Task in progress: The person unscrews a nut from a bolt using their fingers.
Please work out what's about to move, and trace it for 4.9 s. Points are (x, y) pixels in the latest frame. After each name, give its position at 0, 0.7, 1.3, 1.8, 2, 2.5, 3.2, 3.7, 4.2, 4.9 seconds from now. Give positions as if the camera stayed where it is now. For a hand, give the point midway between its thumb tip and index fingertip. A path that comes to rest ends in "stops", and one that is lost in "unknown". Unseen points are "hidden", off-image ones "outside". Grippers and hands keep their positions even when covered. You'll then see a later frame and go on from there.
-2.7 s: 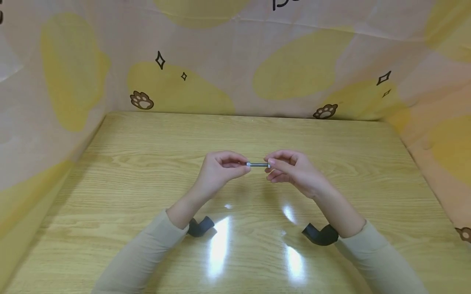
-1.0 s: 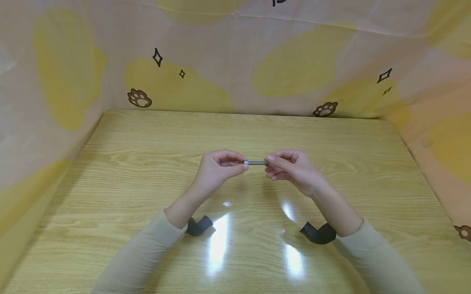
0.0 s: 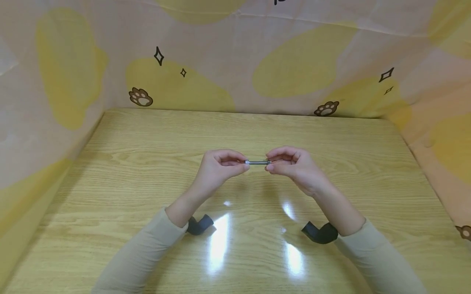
small metal nut: (268, 163) (270, 164) (270, 164) (271, 164) (271, 164) (274, 162) (278, 164) (282, 165) (284, 164) (277, 169)
right hand: (265, 163) (267, 165) (265, 162) (268, 165) (269, 166) (271, 164) (274, 164) (277, 166) (279, 167) (272, 171)

